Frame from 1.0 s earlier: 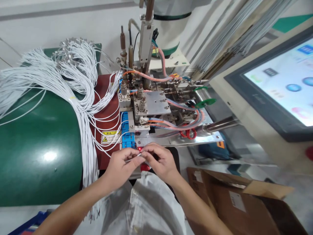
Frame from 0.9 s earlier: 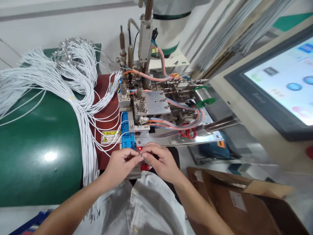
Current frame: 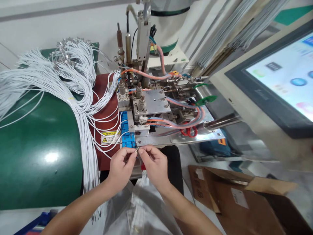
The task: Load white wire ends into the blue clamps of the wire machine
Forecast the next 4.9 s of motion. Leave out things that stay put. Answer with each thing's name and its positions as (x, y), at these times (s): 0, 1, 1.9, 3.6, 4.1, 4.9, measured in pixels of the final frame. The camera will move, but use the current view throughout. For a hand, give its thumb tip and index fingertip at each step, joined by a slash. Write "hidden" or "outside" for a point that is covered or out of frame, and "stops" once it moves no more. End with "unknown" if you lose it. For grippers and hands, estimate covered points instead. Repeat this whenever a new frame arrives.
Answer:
white wire: (134, 151) (133, 153) (128, 146) (124, 134) stops
white wire: hidden hidden hidden hidden (117, 176) (136, 149)
left hand: (134, 153)/(136, 153) (134, 154)/(136, 155) (122, 148)/(126, 148) unknown
right hand: (140, 150)/(140, 153) (140, 150)/(139, 155) (140, 145)/(138, 148) (152, 140)/(150, 150) (154, 140)/(152, 151) (148, 147)/(144, 148)

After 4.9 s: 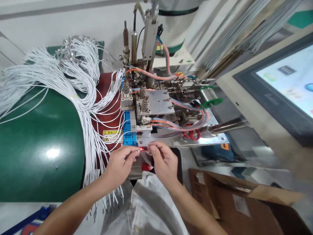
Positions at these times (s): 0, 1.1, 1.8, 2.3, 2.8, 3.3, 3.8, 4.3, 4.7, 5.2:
white wire: (137, 149) (134, 149) (133, 150) (133, 151) (132, 150) (130, 147) (129, 146) (129, 146) (126, 133) (126, 133)
white wire: hidden hidden hidden hidden hidden hidden hidden hidden (116, 177) (138, 157)
left hand: (136, 152)/(140, 151) (134, 150)/(137, 151) (132, 153)/(134, 155) (133, 153)/(135, 153) (132, 151)/(136, 150) (125, 148)/(129, 149) (124, 149)/(129, 150) (123, 153)/(128, 147) (120, 181)/(118, 181) (138, 159)/(142, 153)
right hand: (150, 148)/(146, 149) (142, 148)/(141, 152) (139, 149)/(139, 157) (140, 149)/(139, 154) (140, 148)/(140, 153) (141, 146)/(140, 149) (140, 142)/(139, 148) (146, 138)/(145, 146) (158, 138)/(153, 147) (149, 153)/(146, 156)

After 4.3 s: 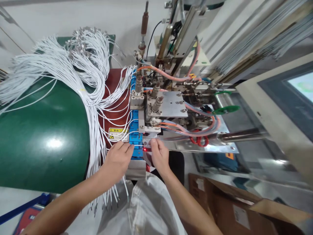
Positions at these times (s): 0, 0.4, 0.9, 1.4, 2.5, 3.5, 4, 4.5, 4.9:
white wire: (135, 146) (133, 132) stops
white wire: hidden (120, 176) (146, 159) (149, 157) (146, 152) (142, 164) (141, 152) (142, 151) (139, 146)
left hand: (128, 152)/(134, 147) (124, 180)/(122, 179) (144, 160)/(148, 155) (144, 157)/(150, 158) (145, 152)/(144, 154) (138, 163)/(140, 170) (140, 154)/(138, 156) (140, 153)/(140, 155) (132, 147)/(135, 149)
right hand: (153, 139)/(150, 147) (166, 141)/(160, 149) (156, 155)/(153, 159) (154, 153)/(151, 157) (149, 151)/(147, 151) (145, 161)/(144, 165) (144, 153)/(143, 157) (145, 151)/(144, 153) (148, 146)/(146, 150)

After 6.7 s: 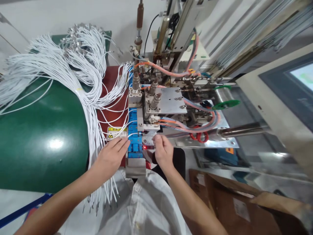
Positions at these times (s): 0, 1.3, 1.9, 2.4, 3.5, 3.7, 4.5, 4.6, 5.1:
white wire: hidden (146, 151) (142, 149) (141, 157) (135, 146) (138, 148) (136, 145) stops
left hand: (121, 152)/(130, 144) (144, 153)/(148, 151) (140, 151)/(142, 150) (139, 156)/(144, 161) (134, 150)/(138, 146) (135, 150)/(139, 147) (130, 146)/(133, 148) stops
right hand: (157, 136)/(153, 142) (153, 151)/(150, 152) (148, 149)/(146, 152) (147, 155)/(147, 160) (149, 147)/(147, 150) (147, 147)/(145, 148) (147, 145)/(145, 148) stops

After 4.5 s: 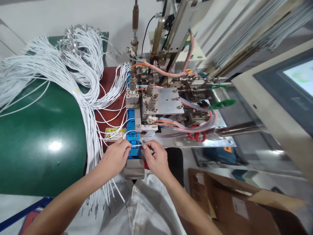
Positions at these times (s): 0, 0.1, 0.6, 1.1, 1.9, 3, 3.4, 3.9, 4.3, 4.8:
white wire: (134, 146) (134, 145) (134, 144) (134, 145) (129, 132) stops
white wire: hidden hidden hidden hidden (120, 183) (145, 156) (143, 156) (141, 153) stops
left hand: (128, 147)/(131, 149) (128, 146)/(131, 148) (128, 146)/(132, 148) (125, 149)/(131, 148) (118, 179)/(115, 182) (142, 158)/(146, 154) (141, 158)/(144, 155) (139, 153)/(143, 157) stops
right hand: (145, 145)/(144, 149) (145, 146)/(143, 149) (145, 144)/(143, 148) (144, 140)/(146, 151) (159, 141)/(154, 151) (150, 153)/(148, 155) (148, 152)/(147, 157) (145, 151)/(144, 154) stops

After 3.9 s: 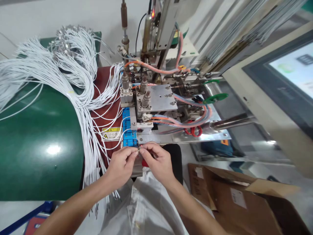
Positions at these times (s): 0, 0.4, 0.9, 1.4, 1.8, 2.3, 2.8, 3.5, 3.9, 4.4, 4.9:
white wire: (136, 151) (135, 149) (135, 149) (135, 153) (133, 150) (131, 146) (129, 143) (125, 131) stops
white wire: hidden hidden hidden hidden hidden hidden hidden hidden (116, 178) (141, 155) (139, 155)
left hand: (136, 151)/(140, 155) (135, 151)/(139, 151) (136, 152)/(139, 153) (133, 156)/(136, 159) (133, 152)/(136, 153) (128, 150)/(132, 146) (125, 144)/(128, 146) (119, 155)/(126, 147) (116, 170)/(113, 175) (134, 158)/(136, 154) (140, 156)/(143, 155)
right hand: (142, 149)/(140, 152) (142, 148)/(141, 152) (142, 148)/(140, 152) (140, 152)/(139, 157) (139, 149)/(138, 152) (143, 145)/(141, 148) (142, 142)/(141, 146) (154, 133)/(151, 142) (154, 136)/(151, 146) (157, 152)/(153, 154) (146, 152)/(143, 155)

